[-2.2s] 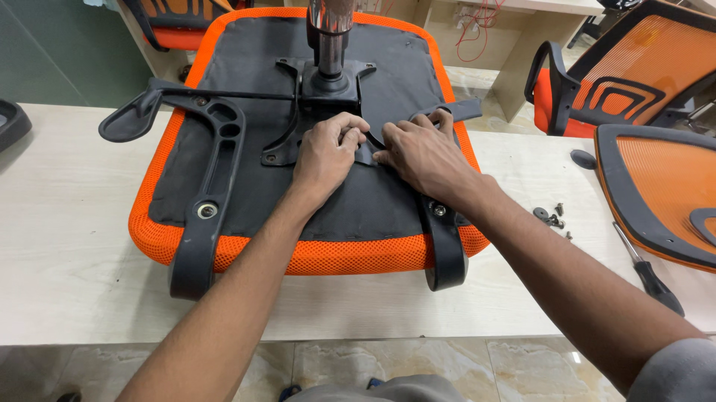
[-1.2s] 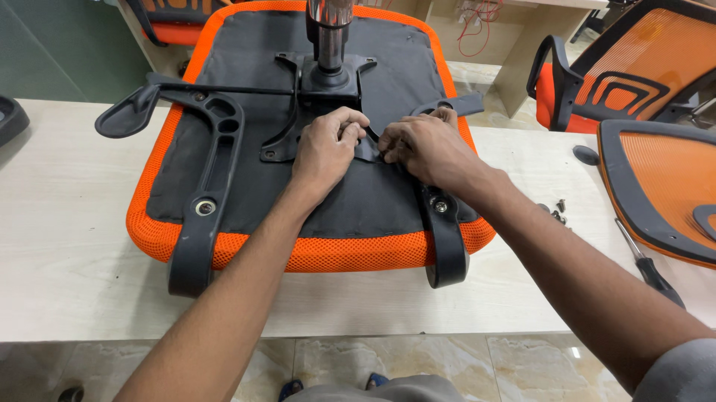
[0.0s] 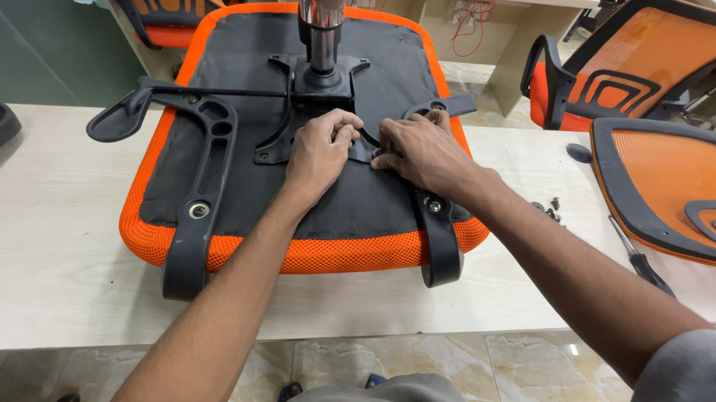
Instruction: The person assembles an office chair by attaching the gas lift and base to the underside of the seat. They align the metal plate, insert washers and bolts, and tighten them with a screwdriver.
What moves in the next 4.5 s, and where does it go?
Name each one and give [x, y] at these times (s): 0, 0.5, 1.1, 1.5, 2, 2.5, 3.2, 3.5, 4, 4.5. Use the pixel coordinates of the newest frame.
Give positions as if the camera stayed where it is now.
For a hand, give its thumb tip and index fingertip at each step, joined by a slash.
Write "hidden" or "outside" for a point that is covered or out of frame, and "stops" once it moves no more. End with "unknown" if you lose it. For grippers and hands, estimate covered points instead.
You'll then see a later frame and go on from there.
left hand: [352, 126]/[359, 124] [351, 127]/[359, 125] [350, 127]/[357, 126] [351, 126]/[359, 125] [352, 126]/[360, 123] [351, 128]/[359, 125] [354, 126]/[362, 123] [362, 134]/[368, 132] [603, 211]/[591, 206] [603, 249]/[594, 246]
right hand: [376, 166]/[388, 151] [375, 165]/[375, 138] [379, 160]/[379, 153] [372, 162]/[380, 148] [375, 159]/[390, 152] [374, 163]/[379, 152] [375, 165]/[383, 147] [412, 169]/[413, 161] [516, 277]/[513, 249] [615, 295]/[599, 285]

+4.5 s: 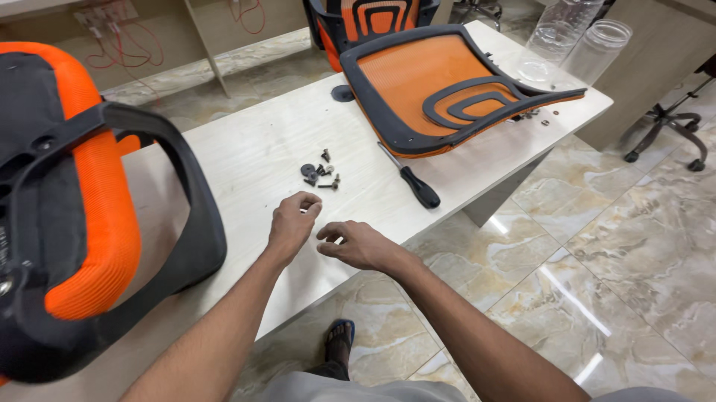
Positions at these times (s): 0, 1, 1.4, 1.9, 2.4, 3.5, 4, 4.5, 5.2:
bolt with washer: hidden [309, 183] [247, 205] outside outside outside hidden hidden outside
left hand: [317, 204]/[317, 202] [303, 176]/[312, 183] [234, 195]/[257, 198] outside outside outside outside outside outside
right hand: [321, 249]/[324, 239] [334, 176]/[328, 166] [253, 207]/[252, 205] outside outside outside outside outside outside

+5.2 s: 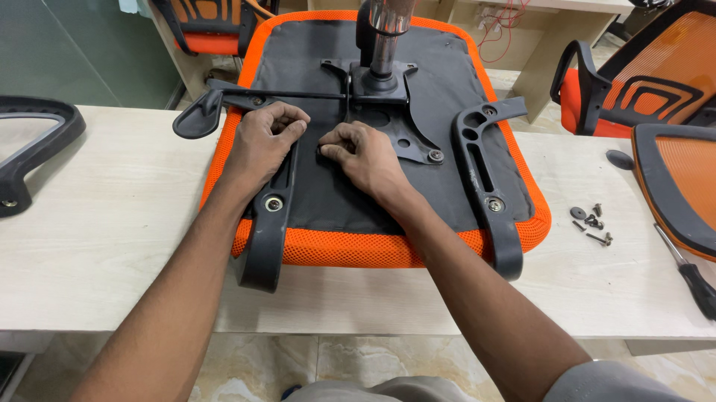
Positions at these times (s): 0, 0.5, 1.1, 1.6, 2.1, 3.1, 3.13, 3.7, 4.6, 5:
right hand: [318, 149]/[324, 144] [316, 150]/[338, 151] [314, 149]/[324, 146] [314, 152]/[341, 151] [310, 156]/[328, 145] [312, 152]/[324, 143] [313, 151]/[328, 146] [313, 156]/[323, 144] [311, 156]/[322, 141] [316, 149]/[325, 150]

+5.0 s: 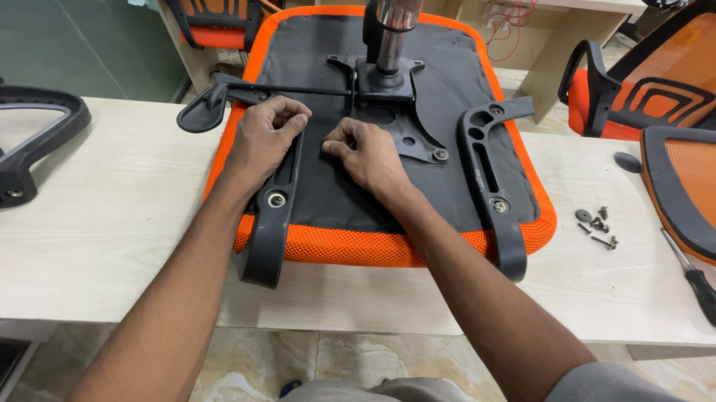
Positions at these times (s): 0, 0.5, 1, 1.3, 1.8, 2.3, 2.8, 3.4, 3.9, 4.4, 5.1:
right hand: [319, 145]/[329, 146] [316, 151]/[343, 151] [319, 148]/[336, 149] [318, 150]/[331, 151] [316, 148]/[335, 145] [320, 150]/[337, 152] [317, 153]/[339, 152] [321, 159]/[335, 149] [322, 153]/[339, 155] [316, 148]/[323, 144] [317, 150]/[334, 152]

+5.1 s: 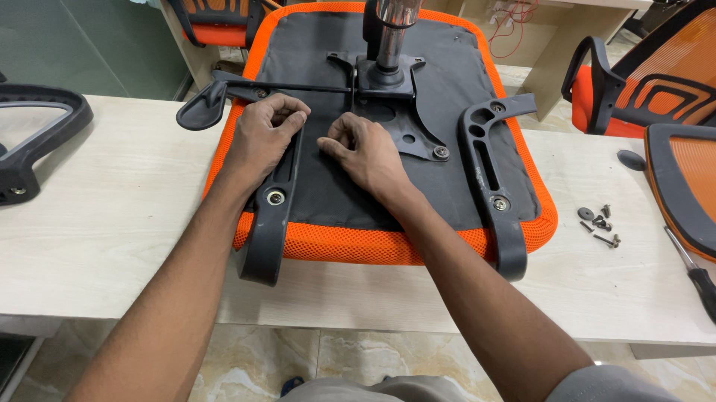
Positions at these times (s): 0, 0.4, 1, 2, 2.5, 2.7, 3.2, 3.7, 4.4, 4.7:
left hand: [303, 115]/[306, 113] [304, 113]/[306, 113] [305, 114]/[308, 112] [304, 114]/[307, 113] [304, 114]/[306, 112] [305, 115]/[307, 113] [304, 114]/[307, 112] [304, 114]/[307, 112] [309, 119]/[312, 115] [326, 136]/[323, 131]
right hand: [320, 145]/[337, 147] [317, 153]/[332, 138] [325, 153]/[339, 152] [323, 145]/[338, 148] [323, 145]/[330, 140] [324, 147]/[339, 149] [321, 151]/[344, 151] [319, 153]/[340, 146] [325, 144]/[337, 146] [364, 171]/[365, 168]

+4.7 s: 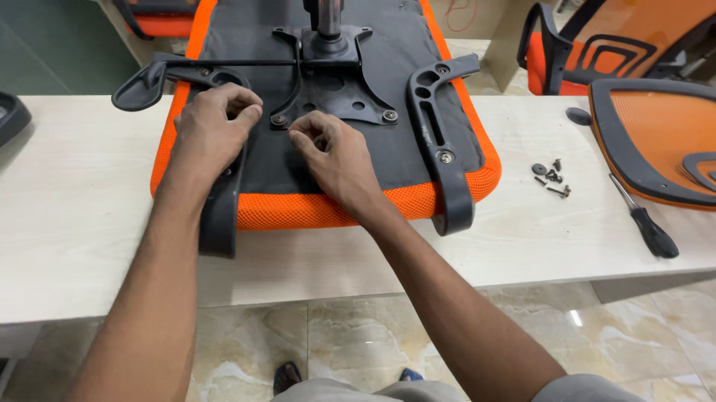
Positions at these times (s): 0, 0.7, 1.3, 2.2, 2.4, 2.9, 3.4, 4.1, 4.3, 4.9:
black-handled screwdriver: [641, 217] [641, 217] [651, 225] [589, 152] [566, 130] [471, 50] [428, 27] [422, 23] [419, 25] [413, 36]
left hand: [256, 104]/[255, 101] [641, 210]/[642, 198] [658, 225]/[653, 224] [670, 184]/[680, 146] [645, 161]/[631, 161] [462, 121]/[463, 111] [398, 89]/[403, 84] [395, 91]/[410, 83] [409, 95]/[412, 88] [415, 98]/[411, 105]
right hand: [290, 133]/[294, 131] [640, 204]/[633, 209] [691, 250]/outside outside outside/[711, 99] [525, 21]/[537, 2] outside outside outside outside

